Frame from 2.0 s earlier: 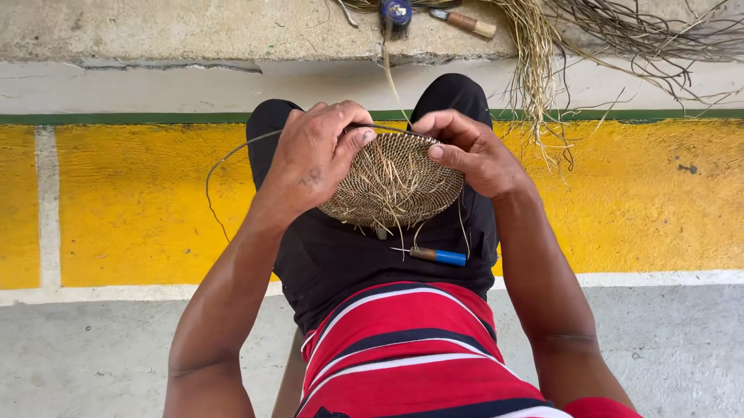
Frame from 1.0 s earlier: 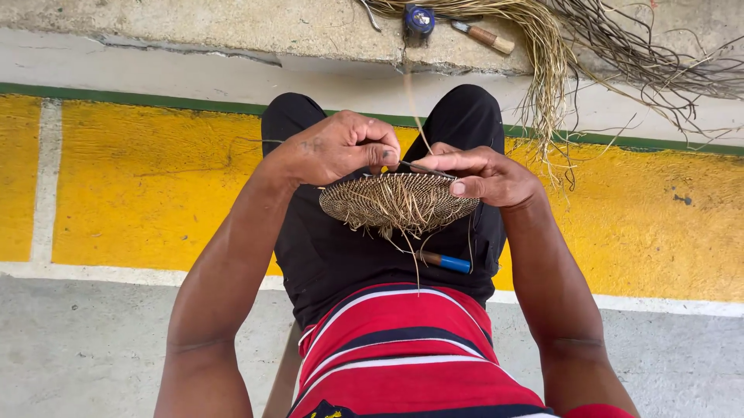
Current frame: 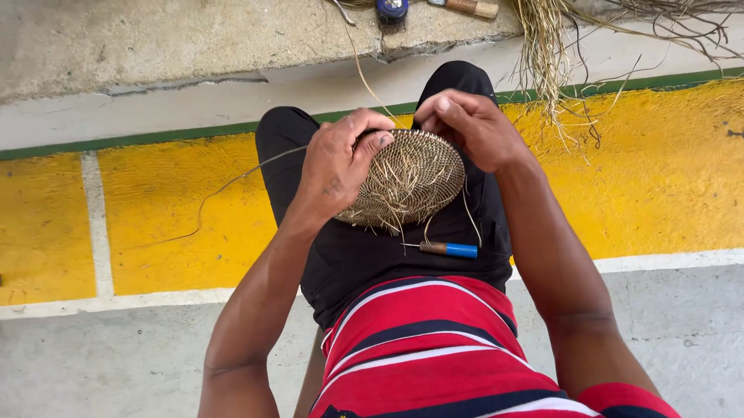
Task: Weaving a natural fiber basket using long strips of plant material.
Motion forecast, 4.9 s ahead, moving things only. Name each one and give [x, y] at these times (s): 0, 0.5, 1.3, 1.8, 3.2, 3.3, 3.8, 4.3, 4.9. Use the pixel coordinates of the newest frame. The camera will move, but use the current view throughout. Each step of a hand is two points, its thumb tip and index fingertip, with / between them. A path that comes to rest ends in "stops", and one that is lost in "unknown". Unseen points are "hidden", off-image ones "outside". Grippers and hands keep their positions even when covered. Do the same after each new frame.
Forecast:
round woven fiber basket: [399, 179] [390, 172] [396, 188] [396, 193] [412, 194] [413, 193] [403, 185] [399, 187] [402, 194]
light tan fiber strip: [370, 84] [456, 65] [433, 109] [427, 115] [396, 120] [395, 117] [420, 88] [428, 97] [443, 150]
long dark fiber strand: [262, 164] [255, 168] [254, 168] [254, 169] [276, 158] [274, 156] [254, 171] stops
left hand: [392, 134]/[387, 124] [388, 117]/[382, 110] [392, 157]/[389, 147] [393, 167]/[390, 155] [411, 166]/[411, 160] [413, 166]/[411, 158] [401, 144]/[414, 129] [402, 144]/[415, 124] [404, 167]/[423, 130]
right hand: [439, 108]/[423, 115] [520, 44]/[499, 46] [426, 170]/[433, 165] [413, 176]/[414, 165] [368, 37]/[394, 60] [366, 27]/[384, 46] [445, 146]/[456, 124] [431, 145]/[437, 134] [426, 146]/[420, 144]

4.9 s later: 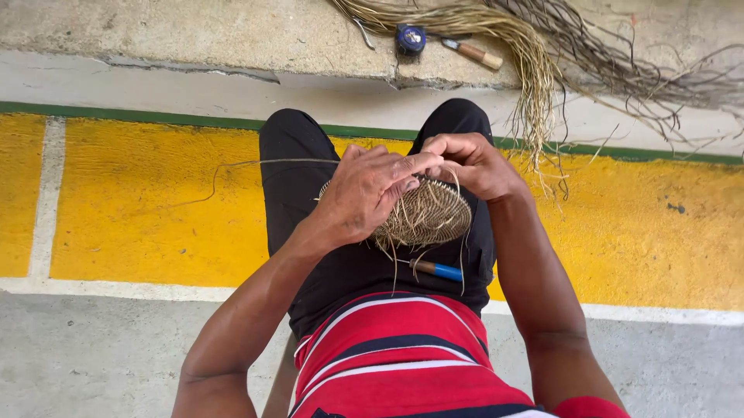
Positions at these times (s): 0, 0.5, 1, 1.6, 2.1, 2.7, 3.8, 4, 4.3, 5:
light tan fiber strip: [452, 175] [436, 127] [431, 152] [443, 138] [454, 126] [453, 160] [429, 139] [428, 136] [433, 133] [432, 148]
long dark fiber strand: [262, 161] [263, 171] [268, 175] [260, 170] [258, 173] [261, 170] [260, 177] [260, 182] [259, 175] [260, 182]
left hand: [412, 185]/[438, 154] [418, 182]/[422, 171] [425, 185]/[428, 175] [412, 161]/[427, 148] [412, 161]/[428, 149] [402, 170]/[432, 148] [407, 165]/[422, 156] [412, 165]/[421, 160] [405, 159]/[426, 144] [411, 156]/[423, 144]
right hand: [429, 170]/[423, 166] [433, 149]/[431, 161] [428, 115]/[439, 136] [468, 201]/[456, 189] [444, 159]/[452, 147] [437, 175]/[439, 162] [430, 94]/[454, 120] [429, 82]/[445, 109] [459, 170]/[446, 159] [447, 148]/[438, 143]

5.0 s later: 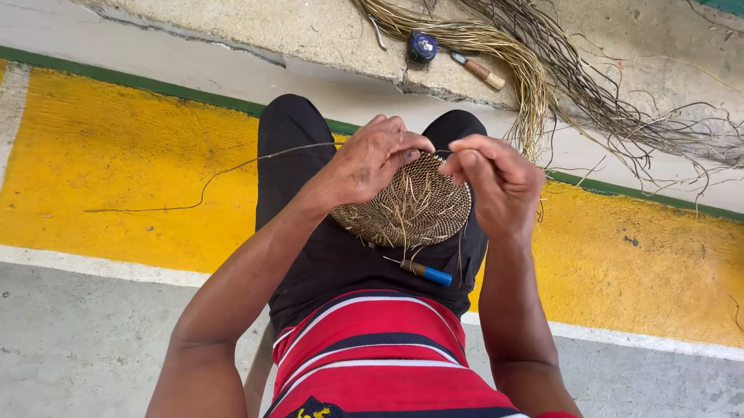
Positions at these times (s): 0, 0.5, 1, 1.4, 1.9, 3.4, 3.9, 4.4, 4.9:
light tan fiber strip: [444, 152] [458, 130] [456, 129] [441, 149] [428, 130] [462, 150] [452, 173] [433, 157] [439, 164]
long dark fiber strand: [258, 158] [257, 157] [255, 159] [257, 161] [256, 161] [262, 146] [264, 138] [267, 139] [273, 135]
left hand: [416, 157]/[430, 147] [418, 161]/[436, 145] [419, 162]/[435, 145] [416, 162]/[410, 153] [418, 164]/[420, 154] [415, 169]/[443, 152] [418, 174]/[446, 162] [422, 184]/[449, 171] [430, 178]/[437, 170]
right hand: [459, 154]/[451, 148] [445, 159]/[449, 150] [440, 157]/[447, 149] [440, 161]/[438, 154] [441, 118]/[435, 120] [449, 176]/[458, 169] [443, 183]/[449, 172] [438, 147]/[429, 145] [446, 127]/[461, 152]

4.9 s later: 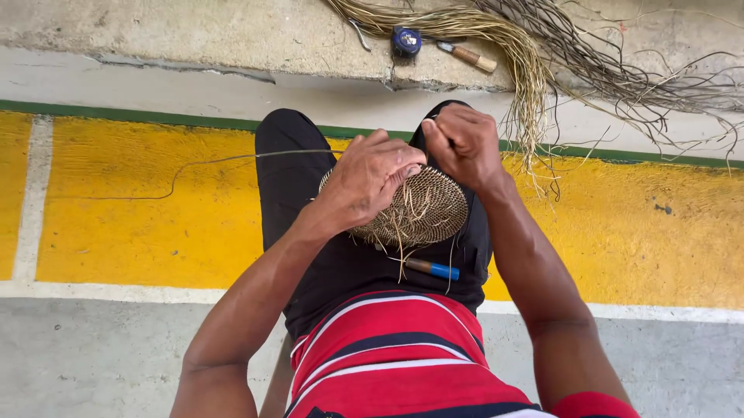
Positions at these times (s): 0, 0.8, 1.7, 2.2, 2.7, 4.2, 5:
light tan fiber strip: [427, 158] [431, 149] [418, 175] [413, 135] [411, 164] [420, 168] [403, 161]
long dark fiber strand: [257, 154] [248, 167] [252, 171] [254, 168] [258, 168] [250, 187] [269, 184]
left hand: [416, 173]/[422, 164] [391, 170]/[417, 152] [401, 177]/[421, 163] [404, 177]/[414, 161] [395, 176]/[409, 166] [394, 179]/[418, 161] [399, 174]/[400, 165]
right hand: [427, 120]/[447, 143] [430, 177]/[431, 159] [432, 158]/[425, 152] [420, 125]/[416, 120] [408, 128]/[433, 149] [421, 169]/[420, 156] [410, 147]/[397, 150]

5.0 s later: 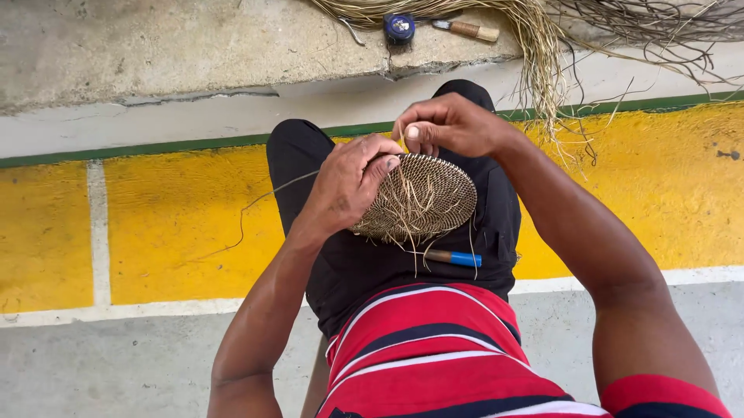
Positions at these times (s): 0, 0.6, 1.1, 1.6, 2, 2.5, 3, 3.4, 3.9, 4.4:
light tan fiber strip: [403, 146] [409, 145] [414, 161] [419, 162] [419, 154] [416, 156] [423, 172] [414, 157] hidden hidden
long dark fiber strand: [271, 192] [266, 185] [257, 186] [252, 179] [253, 183] [252, 185] [264, 183] [262, 190] [251, 185] [257, 197]
left hand: [397, 161]/[397, 152] [399, 162]/[404, 150] [404, 164]/[414, 150] [406, 161]/[418, 150] [410, 161]/[419, 146] [407, 162]/[421, 142] [402, 180]/[423, 164] [405, 177]/[415, 163] [409, 186]/[399, 177] [399, 174]/[389, 167]
right hand: [408, 131]/[396, 136] [406, 131]/[429, 135] [425, 168]/[414, 159] [429, 172]/[420, 158] [429, 163]/[430, 153] [424, 164]/[429, 150] [430, 160]/[410, 154] [415, 154]/[411, 153] [418, 168]/[415, 174] [411, 165]/[415, 161]

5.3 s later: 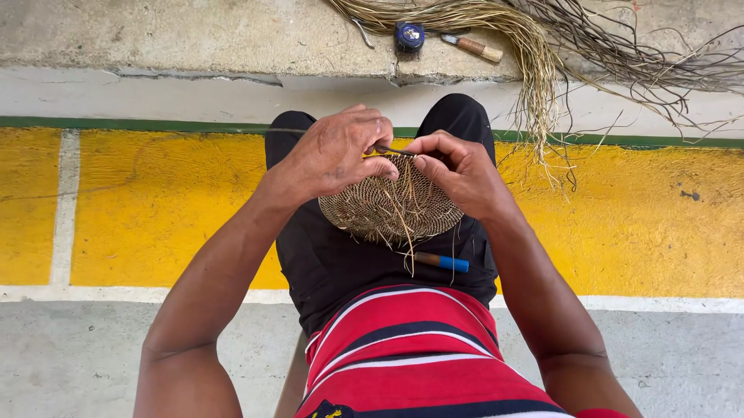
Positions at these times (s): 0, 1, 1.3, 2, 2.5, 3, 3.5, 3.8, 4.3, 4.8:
round woven fiber basket: [392, 199] [389, 198] [388, 204] [400, 200] [406, 204] [409, 205] [400, 167] [390, 164] [399, 179] [398, 178]
blue-handled awl: [441, 261] [441, 261] [441, 261] [441, 261] [441, 261] [441, 261] [441, 261] [443, 264] [422, 216] [421, 217]
long dark fiber strand: [277, 130] [387, 145] [309, 67] [266, 150] [273, 151] [270, 153] [264, 139] [240, 142] [269, 139] [268, 146]
left hand: [399, 184]/[374, 152] [370, 134]/[368, 137] [386, 135]/[389, 125] [400, 171]/[402, 148] [399, 175]/[399, 166] [404, 174]/[400, 165] [384, 123]/[375, 125] [384, 128]/[378, 121] [401, 149]/[403, 137] [401, 154]/[402, 143]
right hand: [416, 162]/[409, 153] [413, 165]/[409, 152] [416, 169]/[410, 158] [426, 169]/[420, 163] [432, 173]/[421, 168] [417, 171]/[418, 162] [427, 229]/[436, 221] [424, 269]/[424, 250] [413, 198]/[412, 187] [415, 196]/[407, 193]

